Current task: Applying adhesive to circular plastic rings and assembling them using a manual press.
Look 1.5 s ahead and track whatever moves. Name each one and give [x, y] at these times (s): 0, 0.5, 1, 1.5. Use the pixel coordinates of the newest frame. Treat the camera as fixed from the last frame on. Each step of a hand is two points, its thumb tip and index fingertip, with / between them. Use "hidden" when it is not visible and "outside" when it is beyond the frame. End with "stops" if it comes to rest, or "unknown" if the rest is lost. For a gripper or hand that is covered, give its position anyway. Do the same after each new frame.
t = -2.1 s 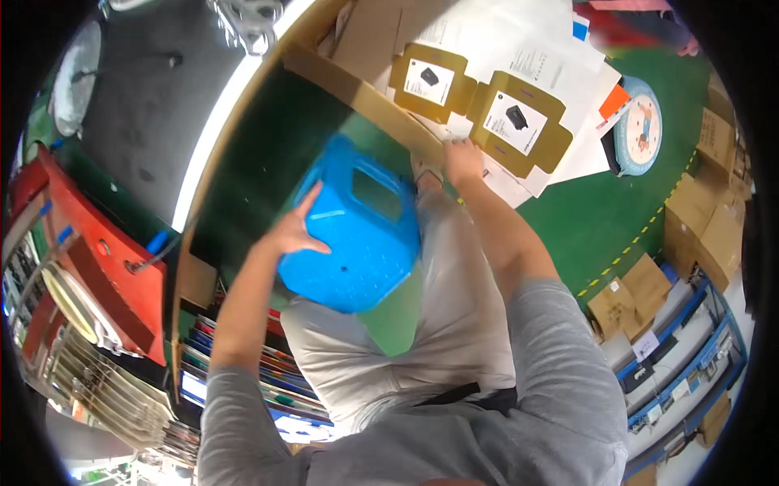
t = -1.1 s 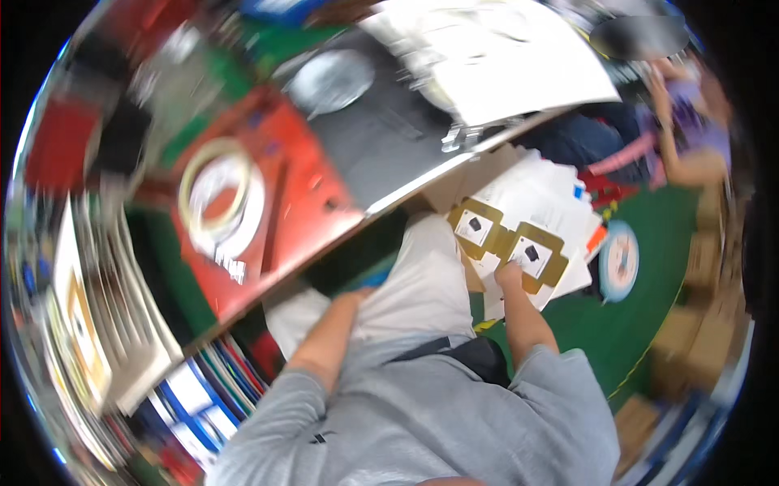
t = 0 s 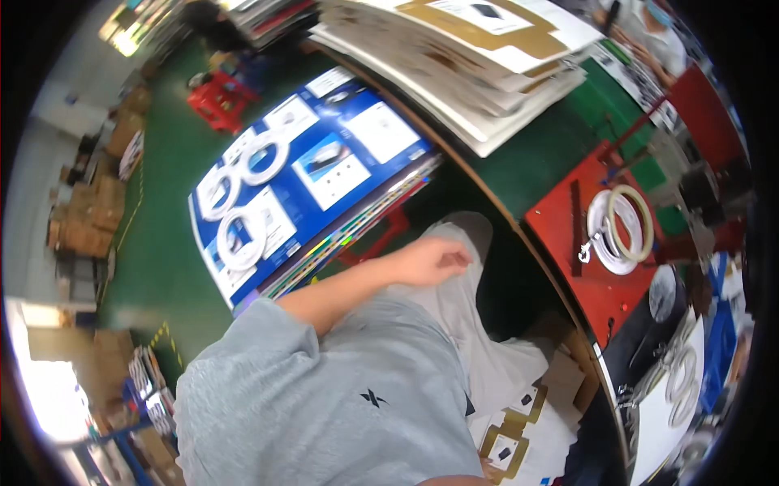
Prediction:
left hand: [460, 270]/[465, 263] [333, 153]/[333, 141] [486, 30]/[490, 19] [603, 234]/[616, 227]
right hand: [482, 443]/[504, 450] [487, 414]/[486, 419] [545, 395]/[542, 394] [625, 281]/[633, 271]

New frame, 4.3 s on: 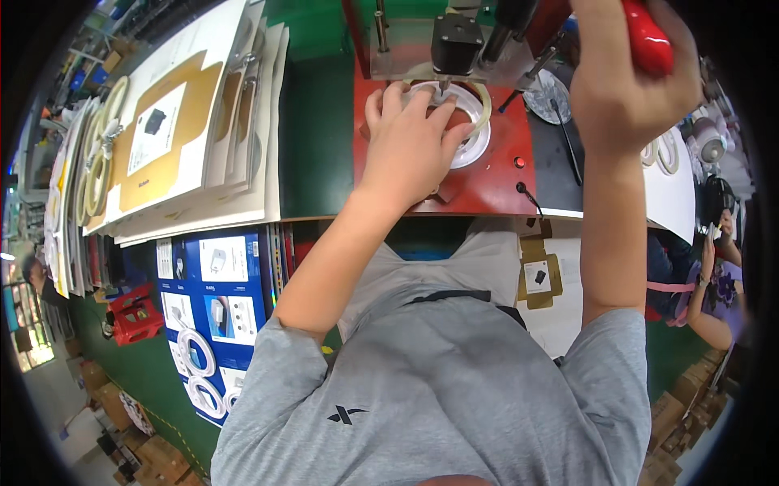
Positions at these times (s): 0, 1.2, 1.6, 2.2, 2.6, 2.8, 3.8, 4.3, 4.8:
beige toothed ring with metal clasp: [450, 109] [445, 106] [442, 107] [444, 106] [444, 109] [442, 108] [449, 119] [441, 122] [443, 124]
left hand: [460, 129]/[451, 103] [353, 156]/[343, 143] [438, 153]/[438, 142] [422, 154]/[423, 148] [416, 153]/[419, 147] [418, 155]/[420, 148] [400, 182]/[416, 152] [400, 167]/[403, 144] [405, 115]/[397, 106]

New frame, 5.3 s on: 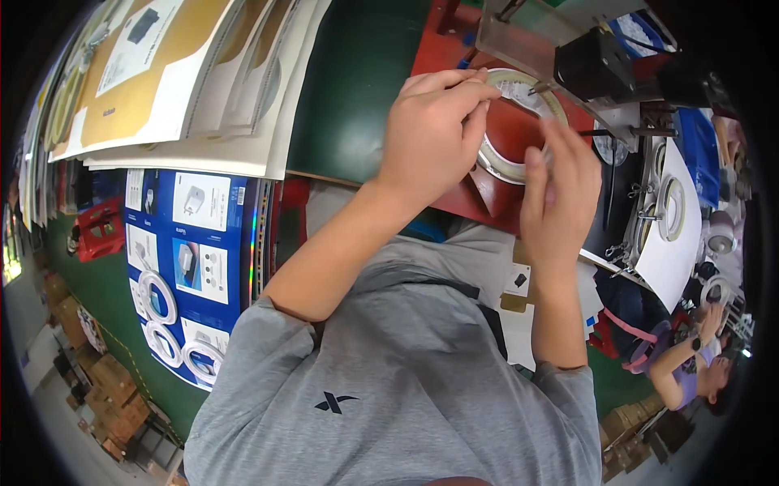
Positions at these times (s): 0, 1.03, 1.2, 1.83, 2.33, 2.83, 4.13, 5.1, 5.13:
beige toothed ring with metal clasp: [516, 125] [513, 117] [514, 117] [547, 246] [608, 277] [687, 243] hidden [694, 236] [694, 236]
white plastic ring plate: [514, 129] [514, 129] [515, 122] [538, 234] [597, 268] [687, 242] hidden [694, 236] [694, 236]
white plastic ring plate: [157, 298] [157, 298] [157, 298] [157, 298] [157, 298] hidden [158, 291] [520, 140] [521, 132]
left hand: [480, 101]/[492, 89] [480, 92]/[463, 68] [476, 91]/[455, 67] [482, 270]/[494, 211] [543, 286]/[550, 258] [493, 367]/[496, 359] [179, 292]/[173, 288] [511, 184]/[529, 158] [514, 186]/[531, 163]

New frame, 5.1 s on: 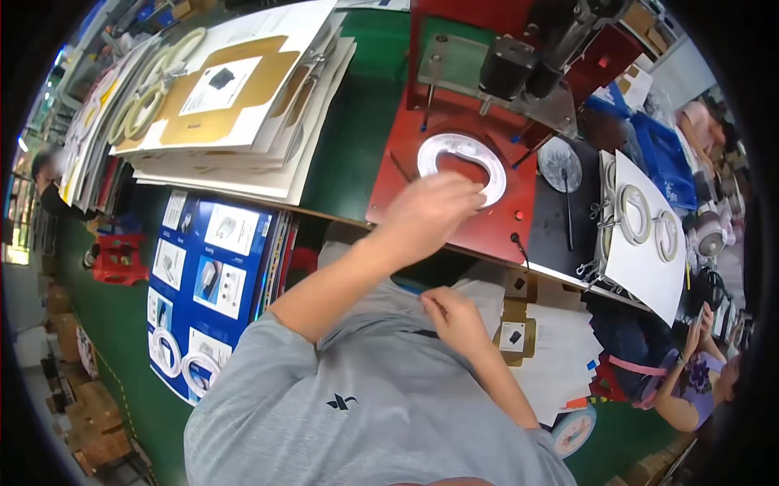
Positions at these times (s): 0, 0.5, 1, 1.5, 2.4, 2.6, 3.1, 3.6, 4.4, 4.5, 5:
beige toothed ring with metal clasp: [142, 113] [142, 113] [153, 140] [347, 270] [503, 275] [511, 276] [471, 238] [465, 238] [466, 251] [482, 258] [507, 282]
black adhesive brush: [567, 209] [567, 209] [567, 209] [567, 209] [567, 209] [567, 209] [564, 207] [567, 188] [583, 204] [587, 209] [533, 263]
left hand: [465, 212]/[473, 192] [275, 68]/[277, 40] [185, 140]/[171, 137] [327, 229]/[346, 246] [428, 264]/[444, 248] [428, 269]/[443, 243] [417, 235]/[425, 215] [414, 236]/[423, 217] [405, 238]/[417, 216] [411, 233]/[431, 209] [421, 236]/[457, 216]
right hand: [426, 301]/[426, 301] [411, 295]/[410, 293] [404, 304]/[405, 303] [361, 304]/[360, 286] [549, 266]/[522, 306] [554, 261]/[527, 299] [559, 227]/[571, 226] [570, 201]/[574, 197] [585, 230]/[587, 222] [591, 246]/[591, 234] [559, 294]/[564, 271]

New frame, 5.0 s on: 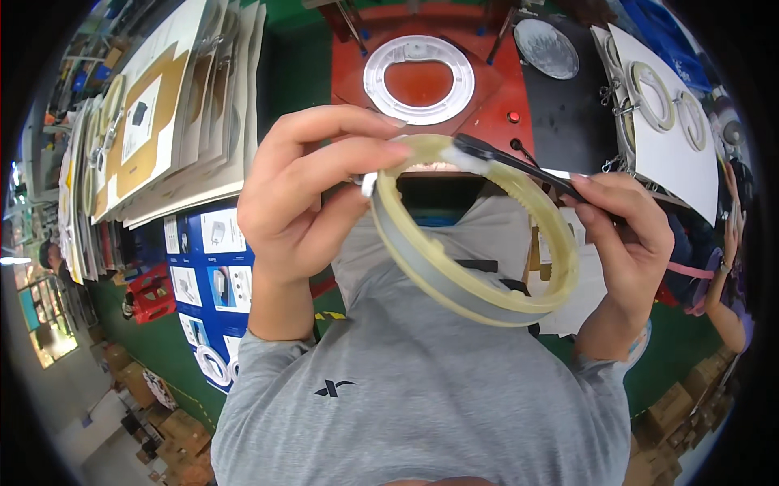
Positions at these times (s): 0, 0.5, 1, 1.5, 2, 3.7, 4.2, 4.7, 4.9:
beige toothed ring with metal clasp: [472, 230] [457, 227] [454, 257] [396, 192] [431, 129] [453, 44] [429, 62] [401, 67] [435, 61]
black adhesive brush: [536, 174] [534, 184] [564, 269] [572, 94] [570, 103] stops
left hand: [368, 181]/[392, 144] [360, 191]/[372, 154] [406, 257]/[438, 235] [332, 187]/[335, 162] [377, 126]/[366, 114] [453, 84]/[429, 58] [443, 87]/[423, 59] [438, 86]/[421, 59] [371, 99]/[366, 80]
right hand: [583, 208]/[582, 177] [603, 230]/[592, 192] [625, 248]/[613, 223] [576, 121]/[579, 107] [461, 149]/[467, 128] unknown

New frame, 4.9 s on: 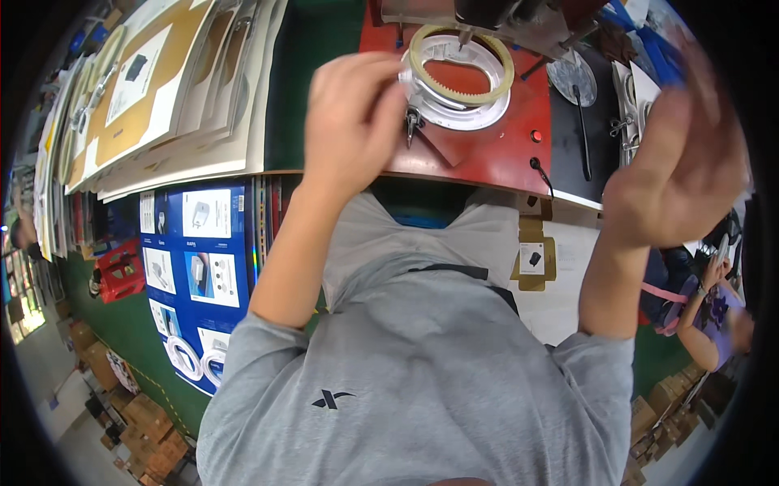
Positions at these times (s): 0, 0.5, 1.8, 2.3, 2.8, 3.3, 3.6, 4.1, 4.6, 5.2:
beige toothed ring with metal clasp: [460, 64] [460, 64] [443, 63] [441, 60] [442, 64] [445, 67] [453, 68] [449, 77] stops
left hand: [392, 93]/[390, 72] [336, 117]/[337, 103] [426, 113]/[431, 103] [411, 110]/[414, 100] [412, 113]/[416, 104] [407, 135]/[411, 112] [406, 131]/[413, 110] [400, 131]/[403, 103] [406, 78]/[391, 70] [407, 71]/[414, 58]
right hand: [647, 86]/[663, 56] [524, 164]/[532, 131] [478, 103]/[464, 90] [460, 101]/[458, 87] [463, 103]/[459, 89] [465, 111]/[460, 94] [464, 113]/[458, 96] [451, 121]/[447, 104] [449, 121]/[444, 108] [458, 82]/[475, 47]

